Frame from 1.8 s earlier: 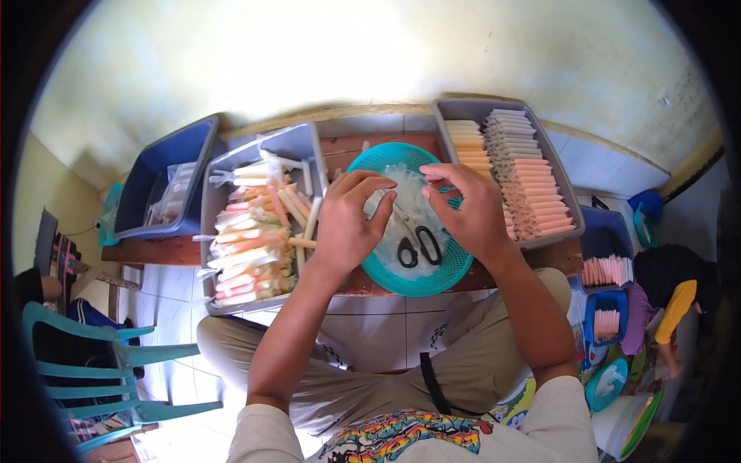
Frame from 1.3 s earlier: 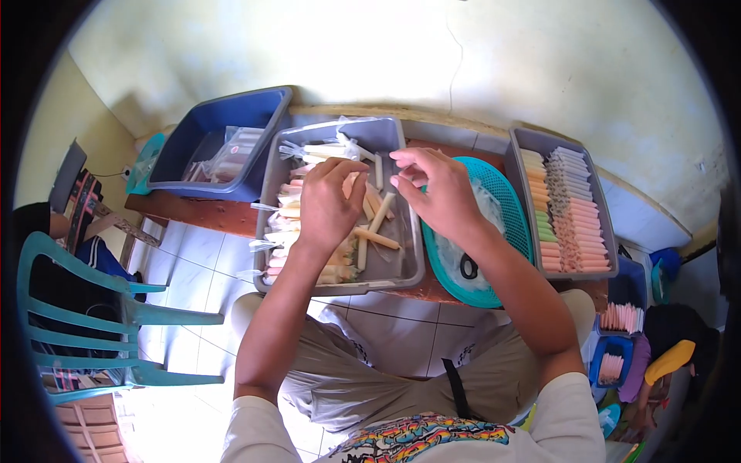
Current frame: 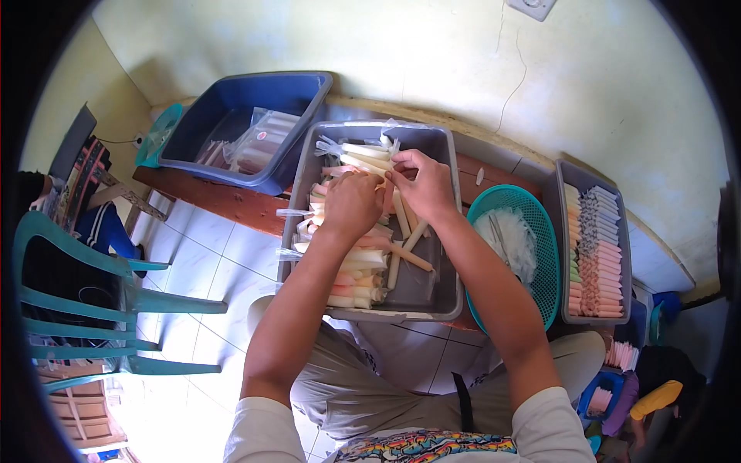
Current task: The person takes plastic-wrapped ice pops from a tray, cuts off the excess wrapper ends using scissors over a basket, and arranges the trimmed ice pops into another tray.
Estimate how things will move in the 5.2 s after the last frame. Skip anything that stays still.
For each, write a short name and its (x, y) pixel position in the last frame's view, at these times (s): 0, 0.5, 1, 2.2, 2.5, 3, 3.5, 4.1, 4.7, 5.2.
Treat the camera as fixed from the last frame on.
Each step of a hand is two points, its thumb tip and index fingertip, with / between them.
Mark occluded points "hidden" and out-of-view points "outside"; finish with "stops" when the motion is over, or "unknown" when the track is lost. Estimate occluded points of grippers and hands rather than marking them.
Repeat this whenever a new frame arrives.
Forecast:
black-handled scissors: (500, 241) (500, 241) (500, 241) (500, 241) (500, 241) (496, 271) (509, 262) (508, 274) (506, 266) (507, 266)
pink ice pop: (380, 183) (411, 184) (469, 228) (489, 235) (485, 233) (486, 233) (479, 225) (477, 222) (482, 233) (481, 232)
left hand: (379, 188)/(377, 184) (416, 190)/(412, 174) (468, 238)/(475, 218) (480, 244)/(494, 224) (476, 241)/(491, 221) (474, 241)/(491, 223) (469, 235)/(481, 217) (463, 229)/(479, 212) (472, 239)/(487, 226) (470, 238)/(485, 225)
right hand: (387, 173)/(394, 160) (420, 174)/(428, 154) (494, 211)/(493, 187) (533, 237)/(540, 216) (512, 275)/(523, 241) (495, 300)/(510, 261) (510, 294)/(520, 256) (505, 315)/(516, 258) (503, 310)/(514, 252) (503, 307)/(514, 253)

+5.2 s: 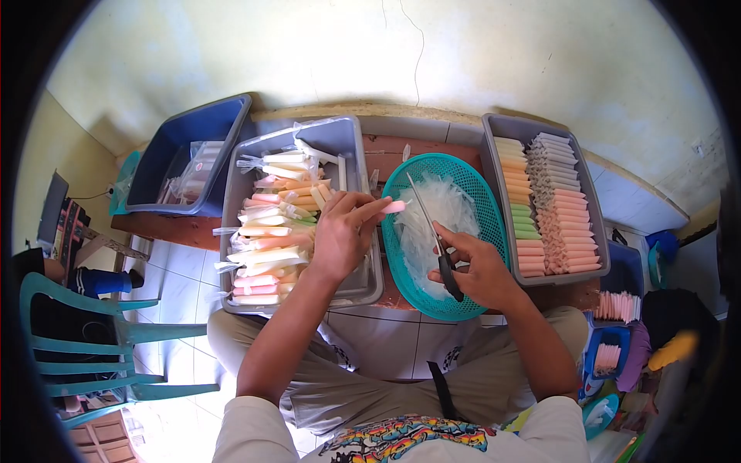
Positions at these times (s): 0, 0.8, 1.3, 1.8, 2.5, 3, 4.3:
black-handled scissors: (435, 237) (439, 236) (432, 237) (452, 254) stops
pink ice pop: (388, 208) (390, 208) (392, 209) (426, 204) (545, 204) (541, 242) (531, 244)
left hand: (378, 216)/(388, 200) (380, 217)/(388, 198) (383, 219)/(390, 201) (417, 213)/(423, 181) (541, 209)/(535, 178) (524, 245)/(526, 241) (524, 272)/(505, 268)
right hand: (430, 281)/(433, 222) (437, 270)/(442, 223) (438, 274)/(439, 228) (447, 262)/(450, 214) (549, 224)/(549, 211) (552, 251)/(551, 248) (542, 270)/(538, 265)

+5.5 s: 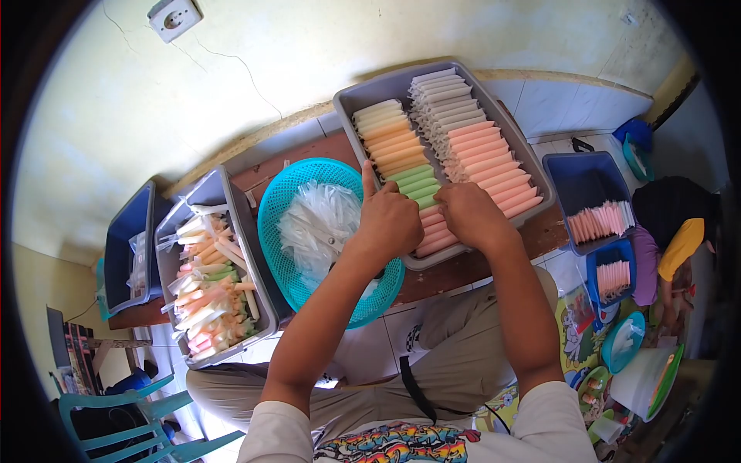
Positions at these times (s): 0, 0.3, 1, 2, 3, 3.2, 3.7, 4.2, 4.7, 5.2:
left hand: (406, 219)/(400, 221) (407, 220)/(401, 222) (392, 197)/(398, 177) (217, 253)/(210, 238) (159, 268)/(158, 262) (163, 267)/(163, 260) (167, 273)/(169, 265) (177, 279)/(184, 267) (178, 274)/(182, 262) (183, 277)/(173, 258)
right hand: (446, 207)/(445, 208) (442, 210)/(442, 205) (434, 187)/(428, 170) (250, 240)/(232, 213) (174, 267)/(164, 253) (172, 261)/(165, 250) (183, 269)/(182, 258) (192, 275)/(188, 261) (183, 276)/(187, 262) (189, 268)/(182, 256)

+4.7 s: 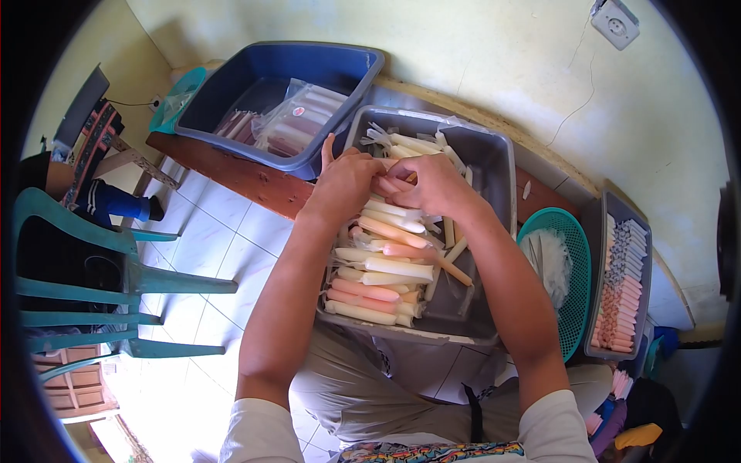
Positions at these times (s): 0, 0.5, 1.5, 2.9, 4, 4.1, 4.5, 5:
green ice pop: hidden hidden hidden (383, 173) (492, 226) (513, 238) (563, 271) (565, 264)
left hand: (362, 180)/(380, 174) (368, 190)/(381, 161) (375, 200)/(382, 192) (382, 178)/(381, 164) (480, 232)/(493, 216) (495, 241)/(516, 228) (551, 275)/(574, 261) (555, 270)/(572, 255)
right hand: (386, 195)/(395, 182) (399, 193)/(396, 170) (400, 191)/(397, 176) (403, 189)/(399, 170) (525, 237)/(524, 224) (543, 248)/(544, 236) (587, 278)/(590, 270) (601, 277)/(607, 263)

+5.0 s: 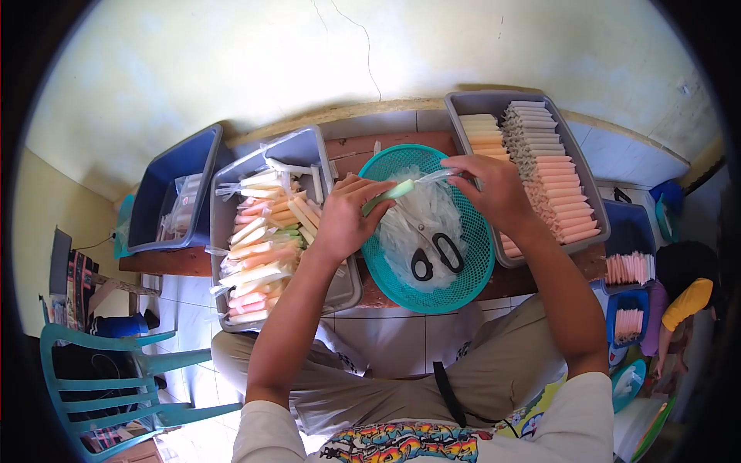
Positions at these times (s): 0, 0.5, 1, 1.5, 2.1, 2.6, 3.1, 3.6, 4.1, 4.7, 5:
black-handled scissors: (426, 240) (422, 236) (422, 227) (431, 217) (423, 219) (425, 221) (426, 227) (428, 224) (420, 233) (428, 243) (428, 243)
green ice pop: (390, 194) (377, 194) (366, 192) (336, 179) (364, 192) (363, 195) (360, 193) (364, 191) (366, 195) (407, 180) (496, 164)
left hand: (391, 205)/(394, 182) (385, 205)/(385, 182) (377, 202)/(377, 181) (345, 185)/(343, 166) (367, 202)/(371, 181) (366, 203)/(371, 182) (359, 201)/(364, 181) (365, 201)/(367, 180) (372, 204)/(373, 180) (409, 194)/(401, 153) (483, 171)/(473, 140)
right hand: (452, 179)/(448, 161) (427, 263)/(428, 219) (428, 263)/(427, 216) (426, 268)/(425, 201) (413, 268)/(416, 202) (412, 267)/(418, 203) (411, 270)/(418, 213) (417, 260)/(424, 206) (425, 264)/(419, 213) (432, 239)/(429, 197) (497, 189)/(499, 169)

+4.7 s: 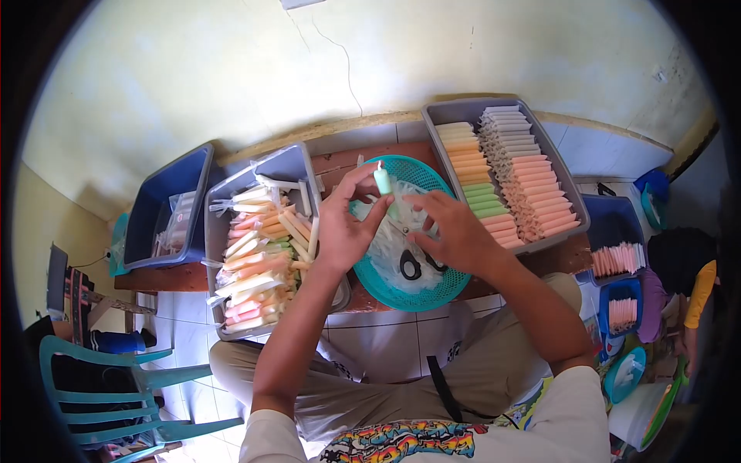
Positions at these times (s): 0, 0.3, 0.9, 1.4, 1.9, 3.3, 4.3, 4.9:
green ice pop: (383, 185) (465, 165) (494, 186) (485, 187) (481, 186) (489, 187) (465, 206) hidden
left hand: (388, 200)/(379, 162) (456, 174)/(445, 146) (477, 186)/(476, 179) (465, 192)/(464, 192) (463, 196)/(453, 194) (471, 199)/(470, 193) (322, 216)/(319, 200) (270, 238)/(267, 228)
right hand: (413, 241)/(408, 201) (471, 190)/(472, 171) (503, 189)/(499, 186) (489, 183)/(487, 185) (487, 187)/(480, 188) (498, 192)/(485, 182) (353, 222)/(340, 196) (290, 240)/(280, 221)

